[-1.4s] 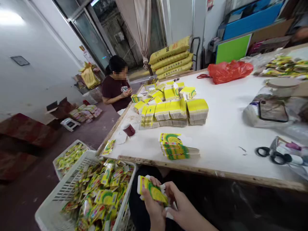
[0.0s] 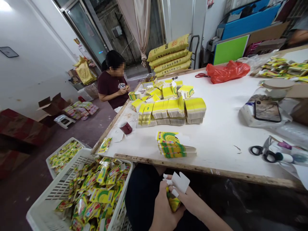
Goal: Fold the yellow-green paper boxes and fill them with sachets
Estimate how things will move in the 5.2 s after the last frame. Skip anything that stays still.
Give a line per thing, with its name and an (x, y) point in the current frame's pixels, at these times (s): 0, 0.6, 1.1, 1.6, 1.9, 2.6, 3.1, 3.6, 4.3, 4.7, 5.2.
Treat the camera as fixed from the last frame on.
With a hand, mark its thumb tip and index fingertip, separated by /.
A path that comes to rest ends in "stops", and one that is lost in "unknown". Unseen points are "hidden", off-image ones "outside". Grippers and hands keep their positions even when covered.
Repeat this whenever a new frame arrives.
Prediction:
yellow-green paper box: (174, 198) (167, 189) (169, 191) (110, 190) stops
yellow-green paper box: (168, 137) (168, 137) (168, 137) (169, 136) (170, 137) (153, 181) (155, 182) (159, 181) (161, 185) (162, 216) (162, 195)
left hand: (183, 205)/(174, 186) (172, 196)/(167, 179) (175, 200)/(169, 181) (136, 179)/(139, 175) (151, 179)/(149, 175) (151, 182)/(156, 171) (153, 179)/(159, 172) (146, 185)/(154, 175) (146, 177)/(146, 174) (174, 229)/(166, 184) (172, 196)/(156, 177)
right hand: (169, 185)/(163, 175) (175, 193)/(163, 179) (178, 198)/(167, 181) (181, 144)/(181, 141) (180, 143)/(180, 140) (174, 176)/(173, 177) (167, 195)/(167, 187) (165, 190)/(166, 184) (170, 186)/(169, 188) (167, 202)/(164, 209) (171, 186)/(171, 173)

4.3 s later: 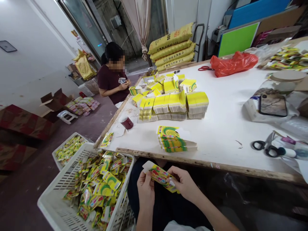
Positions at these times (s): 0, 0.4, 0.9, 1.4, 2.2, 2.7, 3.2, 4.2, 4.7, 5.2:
yellow-green paper box: (161, 177) (162, 205) (162, 186) (169, 186) (166, 183) (168, 185) (169, 182) (115, 183) (114, 194) (114, 194)
yellow-green paper box: (168, 132) (168, 132) (168, 132) (168, 132) (168, 132) (168, 132) (168, 132) (168, 132) (170, 131) (150, 173)
left hand: (147, 170)/(147, 167) (173, 217)/(166, 176) (172, 188)/(157, 170) (176, 192)/(163, 176) (172, 187)/(161, 175) (174, 190)/(165, 177) (173, 189)/(165, 173) (113, 182)/(127, 171) (147, 172)/(148, 168) (142, 178)/(150, 166)
right hand: (170, 179)/(168, 180) (167, 193)/(164, 200) (171, 179)/(171, 166) (171, 171)/(168, 172) (169, 173)/(166, 163) (166, 176)/(175, 159) (175, 182)/(164, 167) (183, 156)/(178, 151) (177, 137)/(179, 134) (168, 182)/(166, 175)

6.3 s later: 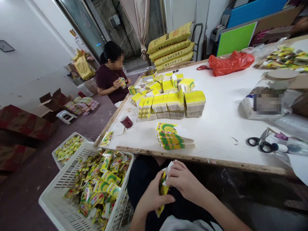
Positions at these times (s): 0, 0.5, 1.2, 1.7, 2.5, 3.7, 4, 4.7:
yellow-green paper box: (164, 188) (171, 183) (166, 178) (165, 176) (109, 203) stops
yellow-green paper box: (167, 128) (167, 128) (167, 128) (167, 128) (168, 129) (147, 180) (155, 172) (161, 181)
left hand: (171, 197)/(166, 169) (177, 190)/(169, 173) (171, 186)/(165, 172) (169, 184)/(163, 170) (153, 171)/(152, 168) (131, 175)/(145, 172) (141, 176)/(150, 169) (143, 170)/(150, 164)
right hand: (171, 180)/(166, 186) (167, 174)/(162, 165) (176, 180)/(163, 167) (173, 180)/(166, 165) (175, 133)/(177, 131) (159, 203)/(158, 188) (165, 182)/(163, 177) (177, 178)/(169, 180)

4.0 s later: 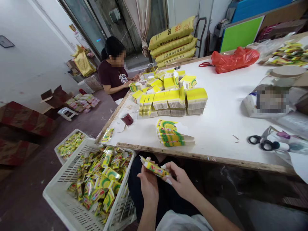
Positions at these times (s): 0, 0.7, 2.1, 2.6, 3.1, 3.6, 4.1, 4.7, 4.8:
yellow-green paper box: (155, 168) (161, 177) (166, 175) (170, 180) (166, 172) (168, 178) (121, 167) stops
left hand: (141, 171)/(150, 165) (143, 166)/(150, 160) (173, 180)/(164, 167) (175, 187)/(167, 170) (170, 179)/(163, 165) (174, 189)/(171, 173) (129, 168)/(138, 162) (150, 167)/(153, 165) (150, 166)/(154, 162)
right hand: (165, 177)/(163, 173) (177, 174)/(169, 176) (169, 169)/(161, 163) (167, 171)/(160, 162) (171, 174)/(161, 162) (176, 182)/(169, 183) (177, 132)/(177, 127) (177, 132)/(176, 128) (177, 135)/(176, 132)

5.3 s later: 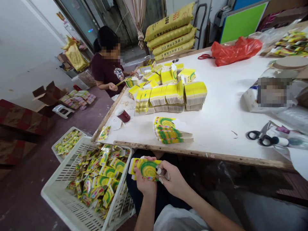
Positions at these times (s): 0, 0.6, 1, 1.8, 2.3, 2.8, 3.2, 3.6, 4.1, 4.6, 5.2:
yellow-green paper box: (145, 169) (151, 167) (149, 169) (161, 176) (168, 173) (171, 178) (167, 170) (167, 173) (113, 174) stops
left hand: (136, 167)/(145, 159) (143, 169)/(153, 161) (136, 168)/(150, 164) (147, 168)/(149, 158) (173, 183)/(163, 161) (178, 190)/(172, 172) (170, 178)/(164, 164) (171, 183)/(167, 166) (124, 171)/(135, 163) (154, 164)/(152, 162) (158, 162)/(159, 160)
right hand: (162, 178)/(161, 175) (161, 181)/(163, 176) (157, 186)/(157, 172) (175, 172)/(167, 174) (173, 164)/(170, 152) (168, 173)/(162, 163) (172, 171)/(164, 157) (175, 179)/(170, 178) (179, 130)/(177, 124) (175, 127)/(176, 123) (169, 119)/(172, 113)

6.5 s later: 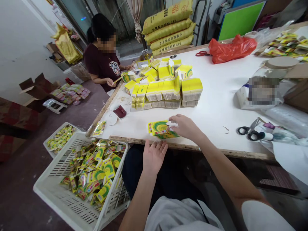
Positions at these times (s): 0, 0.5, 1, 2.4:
yellow-green paper box: (160, 127) (160, 126) (161, 123) (145, 160)
left hand: (147, 138)/(157, 139) (149, 132)/(155, 130) (150, 148)/(155, 146) (149, 159)/(151, 155)
right hand: (170, 127)/(168, 121) (168, 130)/(170, 124) (168, 129)/(170, 123) (159, 169)/(160, 166)

